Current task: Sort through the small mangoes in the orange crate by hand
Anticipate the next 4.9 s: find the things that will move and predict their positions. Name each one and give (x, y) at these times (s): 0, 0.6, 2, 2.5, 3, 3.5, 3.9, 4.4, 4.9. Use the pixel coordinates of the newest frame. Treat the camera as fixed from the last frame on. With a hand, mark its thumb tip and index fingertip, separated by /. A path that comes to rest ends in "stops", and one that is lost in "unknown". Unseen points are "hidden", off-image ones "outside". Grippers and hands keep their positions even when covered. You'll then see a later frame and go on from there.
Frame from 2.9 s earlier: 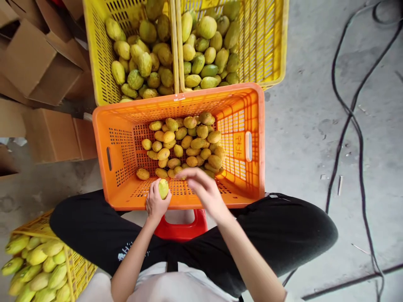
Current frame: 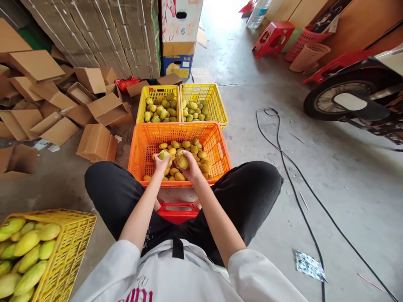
pale yellow mango: (164, 156) (163, 124) hidden (163, 139) (163, 139) (159, 137) (164, 140) (164, 139) (165, 142)
green and brownish-yellow mango: hidden (200, 130) hidden hidden (226, 128) (196, 131) (187, 139) (190, 136) (189, 141)
left hand: (170, 156)/(162, 154) (161, 110)/(165, 116) unknown

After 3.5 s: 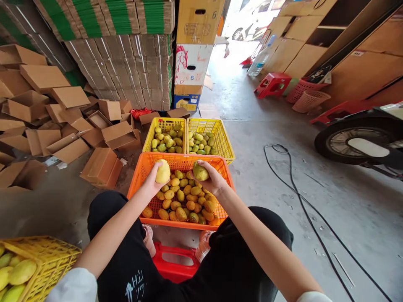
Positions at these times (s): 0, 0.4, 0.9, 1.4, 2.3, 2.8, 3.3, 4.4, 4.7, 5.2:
pale yellow mango: (162, 172) (167, 175) (167, 175) (167, 178) (168, 181) (170, 180) (167, 178) stops
green and brownish-yellow mango: (201, 172) (191, 178) (194, 176) (193, 180) (194, 181) (193, 179) hidden (194, 179) stops
left hand: (162, 162)/(163, 163) (163, 165)/(170, 167) (170, 167)/(169, 167) (165, 168)/(171, 171) (168, 169)/(172, 174) (175, 171)/(171, 171) (164, 170)/(173, 172) (163, 166)/(172, 169) (172, 165)/(172, 169) (165, 166)/(171, 169)
right hand: (196, 160)/(200, 162) (192, 167)/(191, 170) (193, 166)/(192, 170) (192, 169)/(192, 172) stops

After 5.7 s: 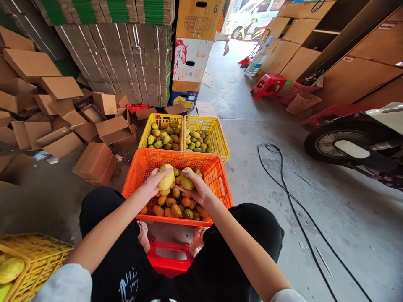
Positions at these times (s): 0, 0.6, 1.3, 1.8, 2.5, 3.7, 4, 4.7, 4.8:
left hand: (175, 169)/(169, 169) (172, 165)/(169, 167) (162, 163)/(165, 166) (170, 165)/(167, 167) (166, 164)/(165, 166) (166, 165)/(169, 169) (165, 164)/(166, 169) (167, 164)/(167, 168) (169, 165)/(167, 168)
right hand: (183, 171)/(186, 171) (184, 169)/(186, 171) (183, 168)/(183, 171) (189, 168)/(187, 171) (183, 171)/(185, 171) (188, 169)/(189, 170) stops

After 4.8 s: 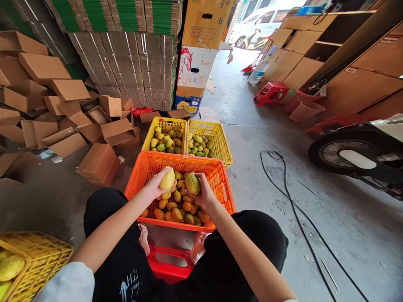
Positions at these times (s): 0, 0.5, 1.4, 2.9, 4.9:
right hand: (193, 172)/(191, 175) (189, 172)/(190, 175) (189, 173)/(187, 177) (185, 176)/(187, 178) (193, 173)/(191, 176)

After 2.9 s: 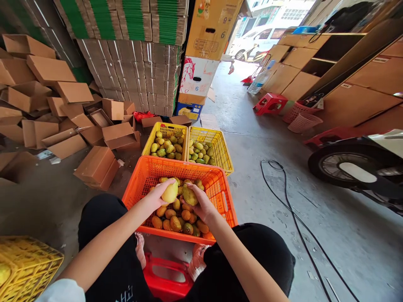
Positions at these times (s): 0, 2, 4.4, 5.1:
right hand: (186, 184)/(188, 186) (194, 181)/(192, 183) (196, 179)/(193, 182) (192, 180)/(192, 182)

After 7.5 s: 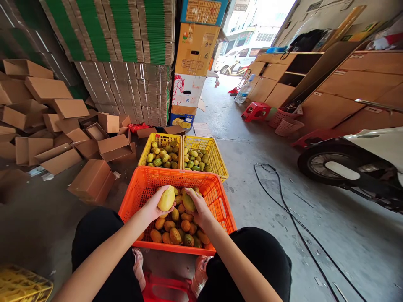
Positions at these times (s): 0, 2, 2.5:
right hand: (184, 189)/(186, 190) (185, 190)/(187, 191) (193, 193)/(190, 192)

